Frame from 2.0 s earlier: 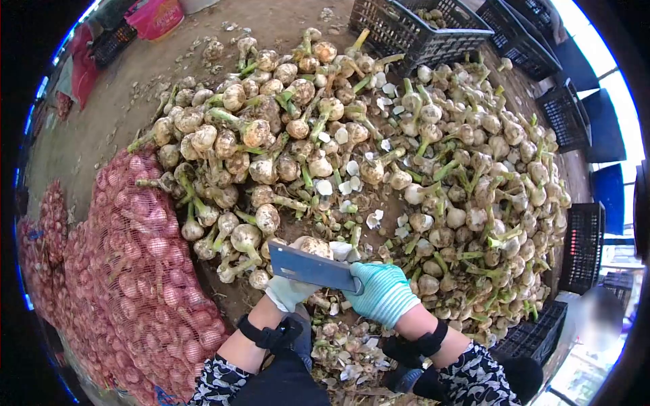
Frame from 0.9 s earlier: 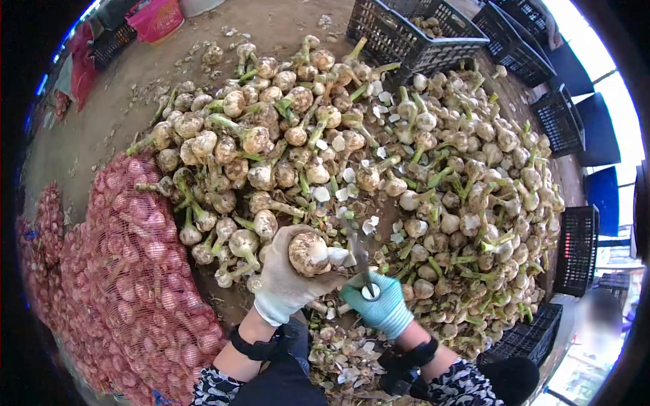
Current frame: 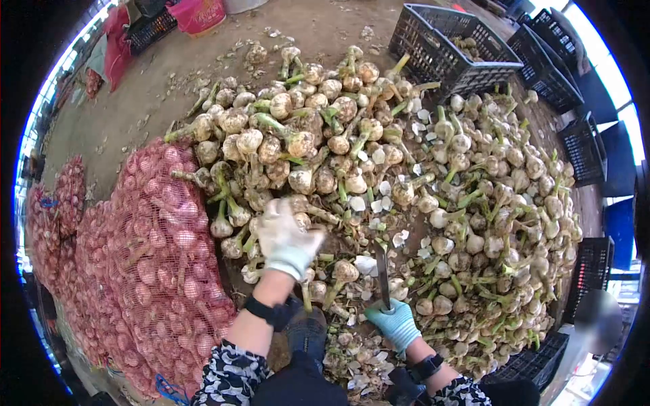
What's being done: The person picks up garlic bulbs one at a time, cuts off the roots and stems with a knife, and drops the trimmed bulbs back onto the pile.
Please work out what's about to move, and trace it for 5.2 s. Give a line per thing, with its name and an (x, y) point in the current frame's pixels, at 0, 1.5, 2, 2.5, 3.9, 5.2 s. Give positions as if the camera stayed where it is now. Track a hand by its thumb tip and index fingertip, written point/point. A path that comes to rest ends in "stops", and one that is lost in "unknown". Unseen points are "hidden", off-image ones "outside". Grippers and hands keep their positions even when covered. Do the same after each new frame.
cleaver knife: (383, 276) (332, 313) (381, 273) (353, 276) (316, 323) hidden
garlic bulb: hidden (343, 280) (313, 238) (484, 274) hidden hidden
garlic bulb: (277, 242) (277, 242) (277, 242) (277, 242) (320, 289) (283, 351)
left hand: (324, 230)/(294, 208) (335, 296)/(330, 270) (295, 229)/(320, 235) (420, 315)/(416, 261) (323, 304)/(318, 272) (299, 345)/(298, 312)
right hand: (364, 313)/(368, 308) (379, 313)/(383, 307) (346, 312)/(348, 308) (329, 323)/(332, 311) (365, 331)/(368, 319) (412, 268)/(414, 264)

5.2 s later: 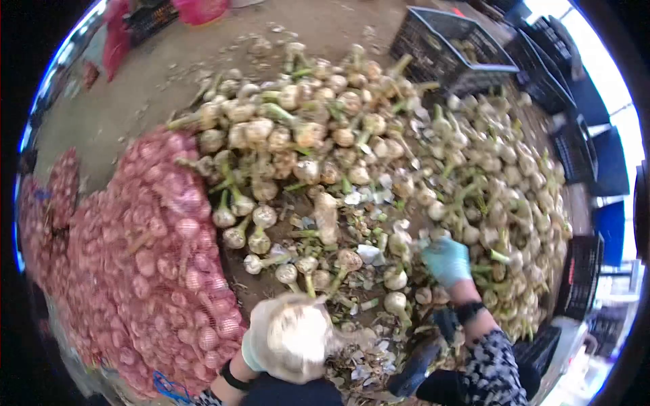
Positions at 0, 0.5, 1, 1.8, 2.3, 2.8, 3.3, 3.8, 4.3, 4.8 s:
cleaver knife: hidden (427, 320) outside hidden (512, 367) (491, 337) (474, 320) (462, 296) (473, 270) (402, 312)
garlic bulb: (300, 335) (211, 400) hidden hidden (435, 405) (526, 299) hidden hidden hidden hidden
garlic bulb: (348, 261) (348, 261) (348, 261) (348, 261) (348, 261) (348, 261) (348, 261) (348, 261) (350, 257) (400, 286)
garlic bulb: hidden hidden hidden hidden hidden hidden (410, 282) (404, 280) (422, 272) (422, 272)
left hand: (316, 328)/(311, 296) outside/(257, 338) unknown
right hand: (415, 255)/(416, 251) (381, 367)/(390, 350) outside outside (485, 385)/(485, 383) (467, 357)/(467, 357) (461, 340)/(462, 336) (447, 327)/(444, 321) (451, 301)/(452, 295) (432, 316)/(433, 311)

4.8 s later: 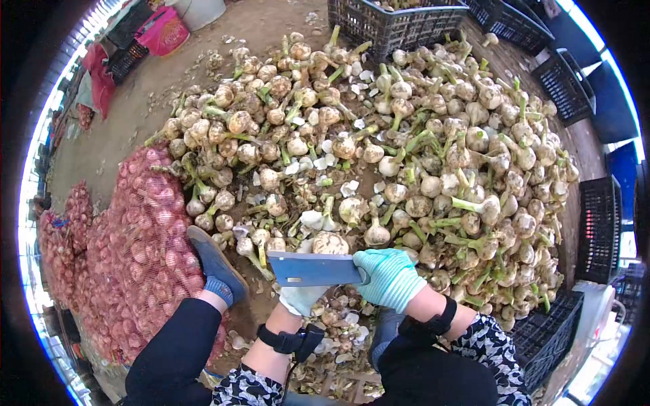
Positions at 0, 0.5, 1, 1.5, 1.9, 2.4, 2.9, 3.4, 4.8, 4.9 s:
cleaver knife: (317, 269) (299, 294) (333, 243) (321, 250) (371, 230) (320, 287) (327, 290) (395, 260) (559, 326) (568, 329)
garlic bulb: (329, 245) (318, 263) (286, 245) (264, 245) (475, 246) hidden hidden hidden hidden hidden
garlic bulb: (276, 245) (276, 245) (275, 245) (274, 246) (273, 246) (337, 256) (338, 262) (301, 243) (402, 261) hidden
left hand: (336, 273)/(320, 242) (316, 271)/(315, 253) (294, 253)/(295, 248) (249, 234)/(273, 230) (268, 244)/(242, 239) (332, 277)/(328, 254) (347, 280)/(332, 255) (315, 249)/(316, 240) (425, 293)/(418, 270) (456, 300)/(427, 249)
right hand: (357, 274)/(360, 269) (354, 299)/(354, 291) (337, 276)/(344, 269) (316, 284)/(319, 279) (352, 273)/(355, 275) (361, 293)/(364, 284) (374, 296)/(376, 289) (379, 264)/(382, 260) (483, 312)/(484, 309) (536, 316)/(542, 310)

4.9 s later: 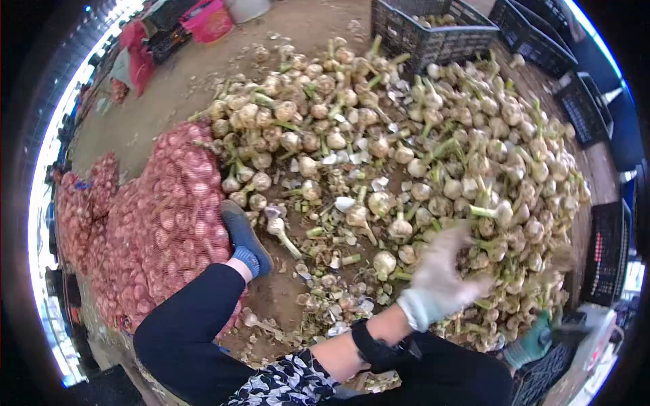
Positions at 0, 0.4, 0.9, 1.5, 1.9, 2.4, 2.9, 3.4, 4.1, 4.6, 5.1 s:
cleaver knife: (569, 332) (506, 283) (347, 241) (348, 245) (373, 221) (463, 209) (428, 217) (362, 265) (404, 212) (396, 211) (380, 229)
garlic bulb: (275, 225) (275, 227) (348, 221) (330, 247) (319, 200) (540, 165) hidden hidden hidden hidden hidden
garlic bulb: (356, 215) (356, 215) (356, 215) (356, 215) (356, 215) (356, 215) (370, 219) (367, 245) (334, 202) (336, 217) (341, 241)
left hand: (470, 276)/(448, 230) (291, 233)/(281, 239) (355, 240)/(343, 219) (344, 257)/(330, 238) (306, 190)/(322, 190) (356, 207)/(362, 205) (388, 222)/(371, 212) (379, 252)/(367, 230) (326, 187)/(345, 194) (367, 225)/(345, 202) (366, 251)/(350, 222)
right hand: (539, 317)/(545, 311) (478, 271)/(487, 263) (381, 252)/(384, 242) (384, 259)/(387, 253) (358, 256)/(358, 251) (430, 233)/(428, 232) (414, 246)/(415, 242) (402, 273)/(407, 264) (381, 250)/(384, 251) (385, 252)/(386, 249) (403, 257)/(408, 252)

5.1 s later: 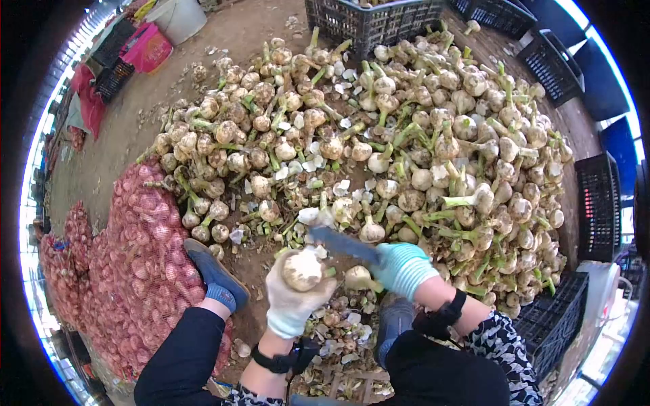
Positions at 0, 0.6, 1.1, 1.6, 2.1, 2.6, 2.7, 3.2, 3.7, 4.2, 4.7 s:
cleaver knife: (345, 245) (366, 239) (311, 279) (313, 285) (315, 286) (324, 236) (321, 243) (350, 260) (373, 223) (342, 226) (317, 272)
garlic bulb: (269, 210) (269, 208) (315, 250) (314, 258) (304, 264) (261, 226) (258, 233) (258, 212) hidden hidden hidden
garlic bulb: (260, 186) (260, 186) (260, 186) (260, 186) (260, 186) (260, 186) (260, 186) (260, 186) (259, 183) (292, 214) (319, 250)
left hand: (330, 279)/(306, 249) (280, 218)/(260, 204) (329, 269)/(307, 236) (325, 269)/(311, 245) (312, 270)/(303, 254) (241, 219)/(266, 213) (242, 221)/(266, 217) (229, 208)/(273, 185) (245, 175)/(265, 183) (311, 223)/(293, 199) (332, 267)/(314, 238)
right hand: (376, 270)/(381, 263) (371, 275)/(379, 271) (358, 282)/(361, 274) (361, 286)/(361, 277) (360, 278)/(364, 269) (312, 280)/(315, 277) (316, 271)/(320, 268) (334, 284)/(337, 283) (357, 268)/(358, 269) (355, 243)/(360, 235) (365, 274)/(366, 265)

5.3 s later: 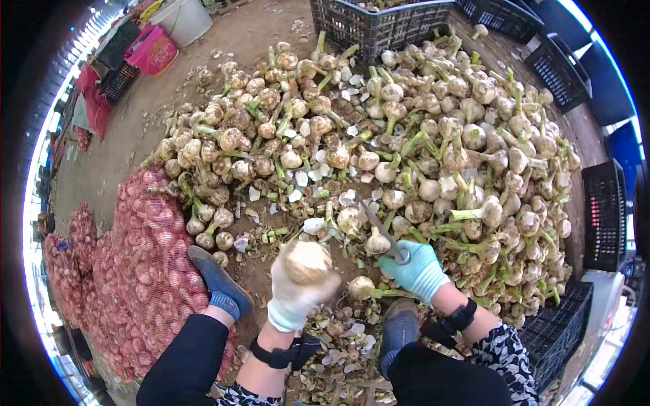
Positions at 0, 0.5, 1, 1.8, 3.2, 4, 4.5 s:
cleaver knife: (382, 231) (365, 248) (406, 222) (350, 286) (413, 213) (393, 221) (391, 220)
garlic bulb: (307, 262) (307, 230) hidden hidden hidden hidden hidden
garlic bulb: (338, 156) (338, 156) (344, 149) (339, 259) (365, 268) (371, 273) (372, 271)
left hand: (327, 269)/(314, 244) (278, 230)/(323, 217) (338, 151)/(349, 144) (347, 277)/(339, 247) (354, 291)/(376, 289) (359, 291)/(358, 289) (367, 305)/(363, 282)
right hand: (379, 266)/(384, 261) (351, 284)/(353, 283) (381, 259)/(382, 260) (381, 295)/(388, 284) (393, 258)/(381, 250) (378, 260)/(376, 270) (377, 269)/(379, 259)

